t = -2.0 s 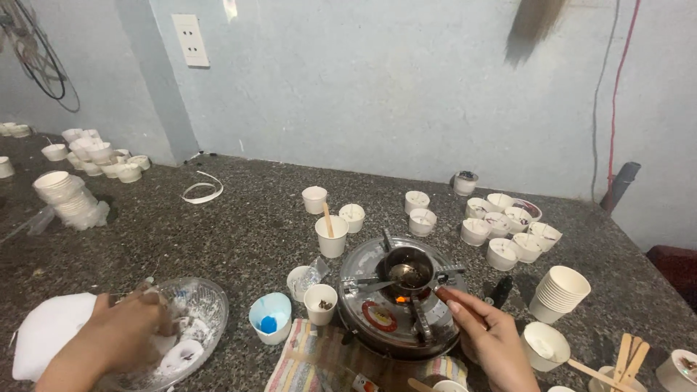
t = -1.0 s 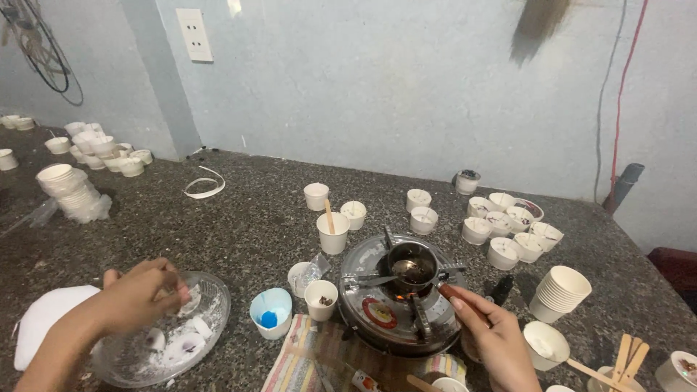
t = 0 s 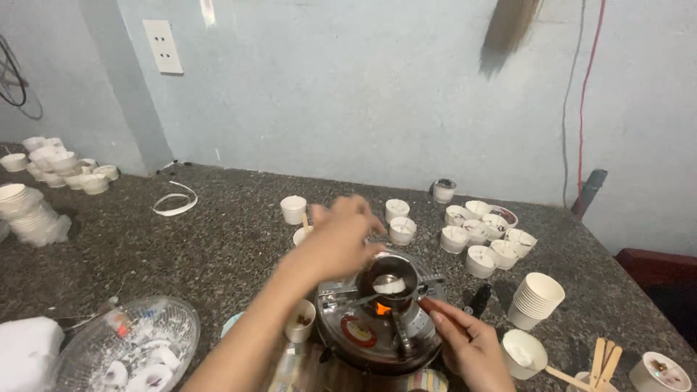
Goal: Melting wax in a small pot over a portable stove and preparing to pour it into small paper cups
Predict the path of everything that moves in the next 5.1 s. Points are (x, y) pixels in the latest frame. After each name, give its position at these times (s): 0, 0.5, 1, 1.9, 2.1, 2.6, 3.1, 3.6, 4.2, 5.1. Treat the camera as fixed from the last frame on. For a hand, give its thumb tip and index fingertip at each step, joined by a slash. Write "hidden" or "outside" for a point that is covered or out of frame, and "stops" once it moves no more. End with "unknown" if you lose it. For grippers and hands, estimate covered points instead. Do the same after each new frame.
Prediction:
small metal spoon: (360, 298) (381, 285) (387, 282) (399, 278) (393, 265) (391, 257) (396, 269) (396, 260) (393, 275) (397, 276)
left hand: (385, 254)/(384, 239) (376, 288)/(377, 288) (413, 266)/(404, 288) (407, 269)/(415, 276) (403, 248)/(400, 273) (404, 254)/(397, 268) (406, 259)/(398, 282) (408, 260)/(411, 271) (405, 257)/(399, 283) (408, 260)/(403, 286)

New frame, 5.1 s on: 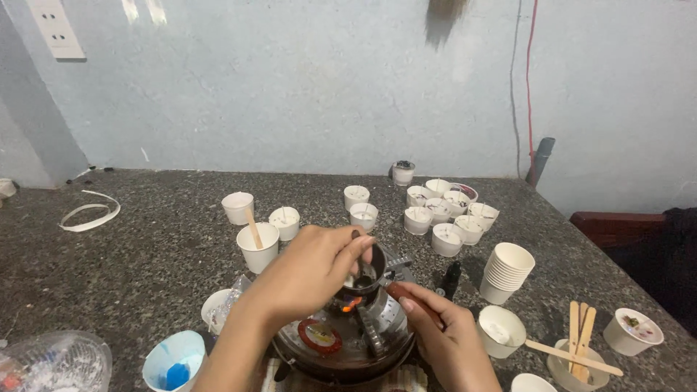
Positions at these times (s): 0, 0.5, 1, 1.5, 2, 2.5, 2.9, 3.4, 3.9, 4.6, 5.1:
small metal spoon: (359, 261) (343, 254) (361, 253) (342, 260) (360, 254) (343, 255) (359, 254) hidden hidden hidden (363, 260)
left hand: (368, 237)/(366, 270) (353, 229)/(338, 254) (369, 236)/(369, 265) (350, 233)/(337, 258) (370, 234)/(372, 262) (351, 235)/(338, 264) (368, 237)/(369, 264) (353, 237)/(343, 264) (370, 243)/(375, 261) (352, 237)/(352, 246) (372, 241)/(375, 268)

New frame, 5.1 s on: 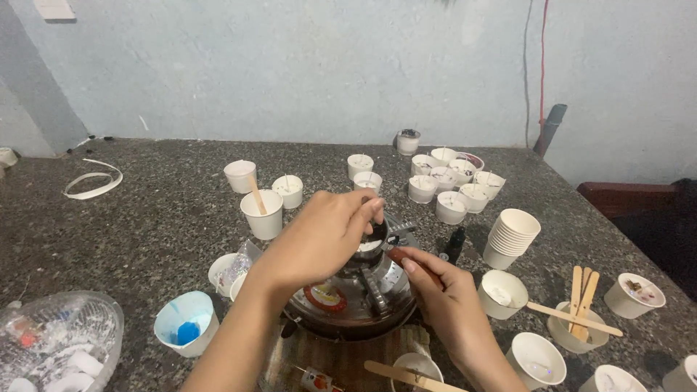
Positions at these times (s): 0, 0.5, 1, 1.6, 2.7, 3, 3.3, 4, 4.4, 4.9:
small metal spoon: (368, 219) (359, 215) (351, 212) (344, 209) (354, 214) (352, 214) (350, 215) (365, 221) (351, 217) (362, 218)
white wax chunk: (368, 245) (361, 245) (362, 229) (360, 238) (368, 230) (366, 228) (366, 232) (363, 233) (364, 235) (361, 243)
left hand: (377, 199)/(380, 228) (365, 186)/(372, 212) (358, 195)/(350, 223) (345, 184)/(350, 207) (359, 191)/(360, 220) (359, 195)/(354, 220) (358, 189)/(355, 218) (371, 196)/(371, 226) (356, 193)/(344, 218) (368, 192)/(372, 221)

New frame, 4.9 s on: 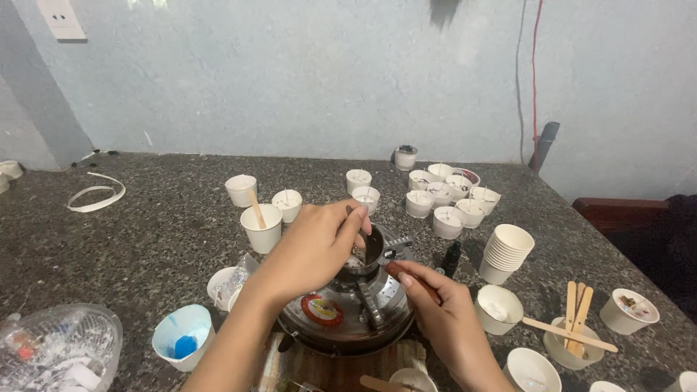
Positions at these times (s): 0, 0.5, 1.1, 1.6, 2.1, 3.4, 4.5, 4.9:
left hand: (364, 208)/(368, 236) (352, 207)/(340, 230) (353, 216)/(348, 241) (370, 218)/(373, 247) (352, 216)/(351, 242) (363, 220)/(372, 240) (356, 239)/(356, 235) (356, 237)/(357, 232)
right hand: (403, 278)/(387, 267) (400, 279)/(385, 268) (403, 277)/(388, 266) (402, 277)/(389, 266) (398, 280)/(383, 269) (396, 280)/(382, 269) (411, 271)/(397, 261) (415, 269)/(397, 260)

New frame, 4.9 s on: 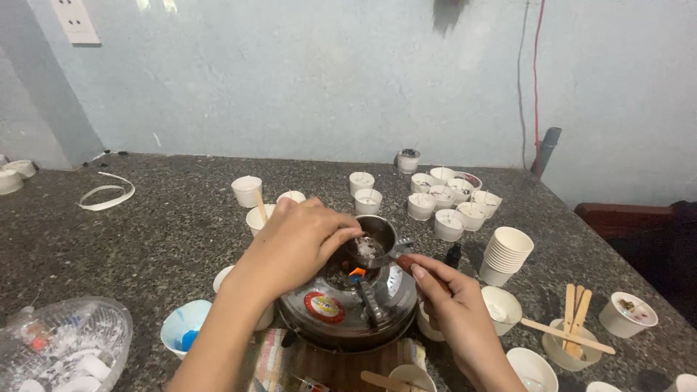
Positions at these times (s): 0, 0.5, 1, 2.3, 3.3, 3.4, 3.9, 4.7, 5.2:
white wax chunk: (367, 249) (359, 250) (356, 258) (352, 259) (353, 258) (353, 259) (354, 256) (361, 255) (364, 251)
left hand: (359, 237)/(360, 232) (351, 227)/(358, 227) (352, 239)/(359, 243) (346, 238)/(346, 248) (351, 233)/(356, 244) (350, 236)/(350, 253) (347, 228)/(355, 235) (354, 228)/(358, 248) (360, 230)/(363, 245)
right hand: (416, 269)/(398, 260) (411, 273)/(394, 262) (413, 273)/(395, 262) (411, 277)/(396, 262) (410, 276)/(395, 262) (411, 275)/(395, 262) (409, 277)/(394, 263) (405, 278)/(396, 261) (403, 279)/(390, 263)

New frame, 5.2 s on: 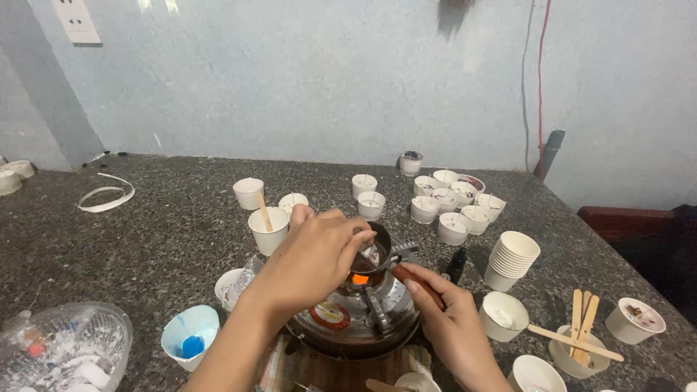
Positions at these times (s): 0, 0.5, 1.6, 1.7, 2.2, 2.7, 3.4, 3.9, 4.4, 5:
small metal pot with wooden handle: (368, 248) (365, 251) (360, 263) stops
small metal spoon: (364, 255) (361, 255) (357, 259) (361, 261) (361, 255) (353, 255) (350, 251) (351, 253) stops
white wax chunk: (370, 256) (370, 256) (360, 269) (361, 270) (362, 267) (363, 260) (363, 259) (357, 268) (359, 264) (358, 270)
left hand: (366, 235)/(369, 250) (367, 236)/(368, 252) (363, 242)/(349, 268) (370, 245)/(353, 272) (371, 237)/(372, 253) (360, 240)/(346, 262) (357, 238)/(353, 247) (360, 238)/(350, 254) (358, 242)/(356, 255) (360, 247)/(349, 266)

